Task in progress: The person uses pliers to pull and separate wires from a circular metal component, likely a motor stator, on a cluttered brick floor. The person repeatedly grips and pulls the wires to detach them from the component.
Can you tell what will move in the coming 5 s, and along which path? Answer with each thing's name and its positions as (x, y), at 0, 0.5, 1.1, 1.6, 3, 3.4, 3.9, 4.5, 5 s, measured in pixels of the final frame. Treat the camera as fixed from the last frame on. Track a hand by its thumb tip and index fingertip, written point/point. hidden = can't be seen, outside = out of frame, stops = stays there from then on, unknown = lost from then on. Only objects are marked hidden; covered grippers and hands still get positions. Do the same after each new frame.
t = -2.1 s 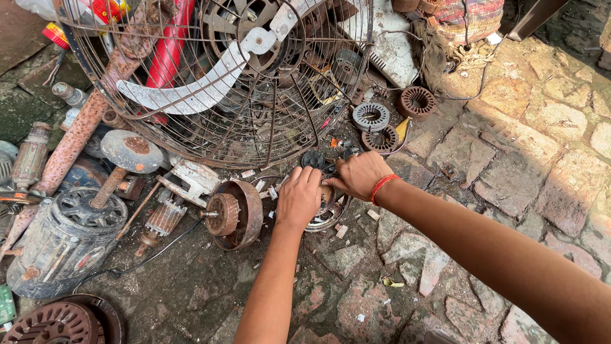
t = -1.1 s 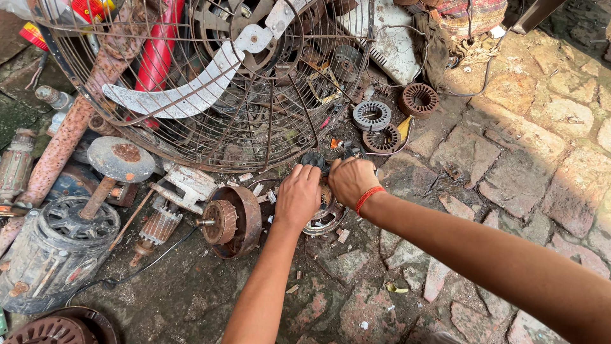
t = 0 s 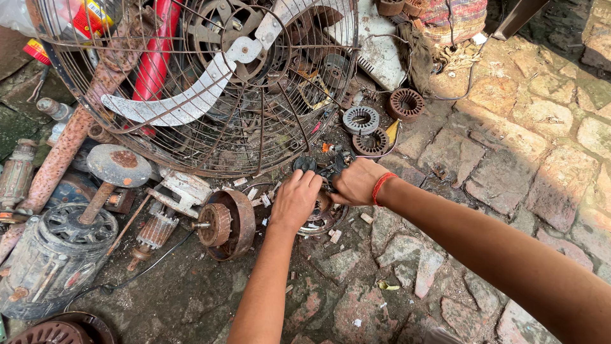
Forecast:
round metal motor housing with stator: (317, 208) (318, 209) (310, 206) (300, 200) stops
metal pliers: hidden hidden hidden (346, 182) (346, 175) (339, 146) (373, 162) (337, 160) hidden
left hand: (312, 188)/(314, 183) (308, 188)/(312, 182) (294, 195)/(289, 187) (325, 213)/(325, 182) (320, 195)/(310, 190) (293, 160)/(292, 142) (259, 184)/(256, 174) (283, 190)/(276, 180) (281, 200)/(279, 178)
right hand: (334, 199)/(356, 187) (359, 203)/(376, 192) (362, 198)/(383, 182) (360, 213)/(364, 194) (344, 186)/(347, 169) (335, 161)/(338, 147) (379, 187)/(383, 174) (345, 175)/(346, 168) (317, 183)/(327, 168)

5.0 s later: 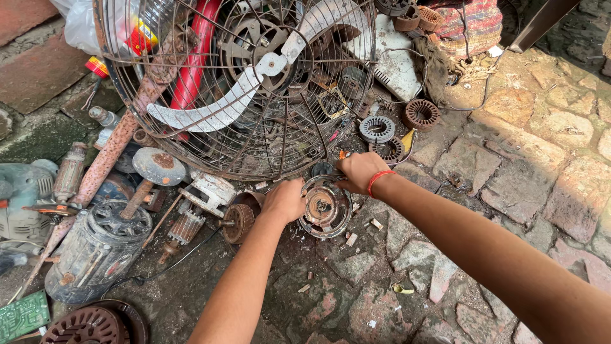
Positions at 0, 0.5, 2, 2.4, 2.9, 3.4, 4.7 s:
metal pliers: hidden hidden hidden (330, 183) (353, 190) (352, 182) (340, 192)
left hand: (303, 202)/(301, 182) (308, 205)/(309, 186) (303, 208)/(307, 187) (301, 211)/(304, 190) (297, 218)/(302, 199) (295, 218)/(300, 201) (298, 222)/(296, 209)
right hand: (337, 187)/(347, 173) (336, 182)/(344, 185) (347, 189)/(348, 186) (347, 194)/(354, 188) (361, 204)/(367, 204) (349, 194)/(360, 182) (341, 201)/(351, 193)

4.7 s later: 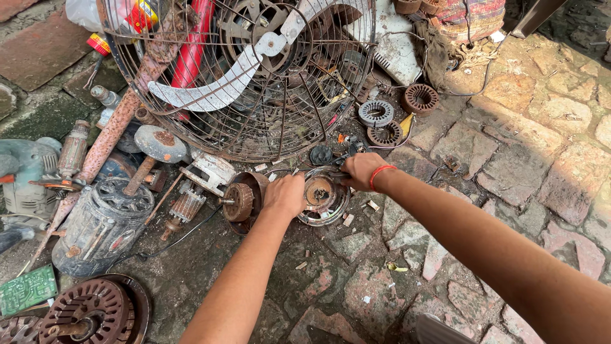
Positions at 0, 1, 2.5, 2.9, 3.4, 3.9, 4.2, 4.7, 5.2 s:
round metal motor housing with stator: (321, 196) (324, 194) (323, 188) (324, 187) (323, 187) (324, 188) (328, 185) (335, 185) (330, 187)
metal pliers: (340, 173) (325, 195) (321, 200) (321, 202) (321, 203) (324, 205) (329, 200) (341, 196) (346, 190)
left hand: (298, 200)/(296, 187) (306, 201)/(300, 191) (305, 195)/(303, 186) (304, 193)/(304, 186) (302, 201)/(302, 190) (306, 202)/(303, 193) (312, 201)/(308, 191) (329, 192)/(324, 185) (318, 197)/(311, 186)
right hand: (341, 182)/(351, 175) (327, 202)/(325, 192) (322, 209)/(319, 197) (321, 212)/(327, 198) (320, 211)/(319, 199) (324, 211)/(325, 202) (328, 207)/(331, 200) (334, 204)/(337, 198) (335, 201)/(339, 202)

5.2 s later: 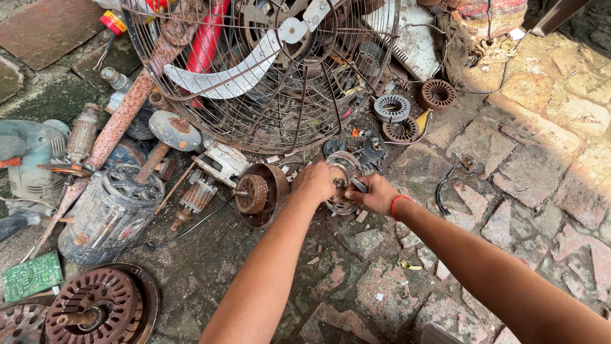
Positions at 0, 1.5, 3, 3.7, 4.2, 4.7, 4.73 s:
metal pliers: (358, 185) hidden (356, 182) (340, 201) (338, 203) stops
left hand: (330, 192)/(323, 181) (325, 190)/(322, 185) (328, 193)/(322, 173) (322, 191)/(308, 177) (316, 191)/(310, 176) stops
right hand: (347, 197)/(350, 198) (335, 199)/(346, 197) (347, 195)/(356, 199) (345, 226)/(327, 195) (344, 223)/(333, 198) stops

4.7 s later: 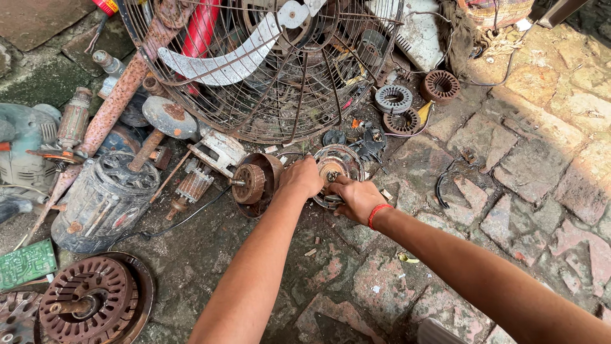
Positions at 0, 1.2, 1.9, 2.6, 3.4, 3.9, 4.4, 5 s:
metal pliers: (333, 198) (334, 190) (327, 189) (338, 193) (330, 191) (340, 182) hidden hidden
right hand: (338, 216)/(330, 192) (334, 200)/(331, 190) (328, 195)/(333, 188) (334, 213)/(338, 194) (326, 210)/(330, 197) (334, 201)/(333, 188) (334, 202)/(335, 135) (332, 202)/(334, 134)

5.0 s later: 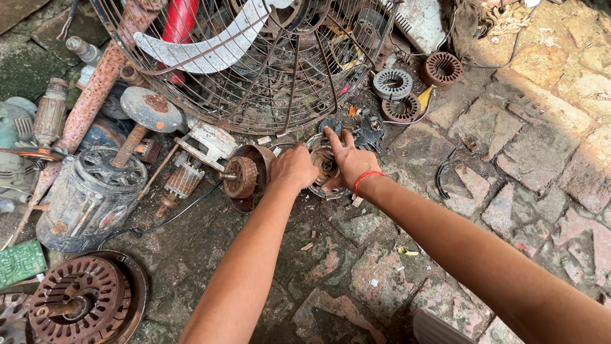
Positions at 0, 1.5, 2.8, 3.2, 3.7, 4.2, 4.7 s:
round metal motor housing with stator: (327, 166) (324, 162) (338, 170) (341, 173) (343, 171) (336, 169) (335, 167)
metal pliers: hidden (335, 151) (346, 136) (356, 137) (358, 136) (338, 135) (340, 143)
left hand: (314, 170)/(302, 158) (307, 168)/(299, 158) (331, 152)/(328, 161) (340, 152)/(337, 153) (348, 146)/(342, 150) (331, 141)/(326, 146) (327, 145)/(323, 146)
right hand: (327, 196)/(329, 125) (329, 170)/(330, 135) (336, 159)/(343, 152) (348, 167)/(360, 159) (352, 167)/(367, 157) (341, 161)/(347, 155) (341, 165)/(349, 156)

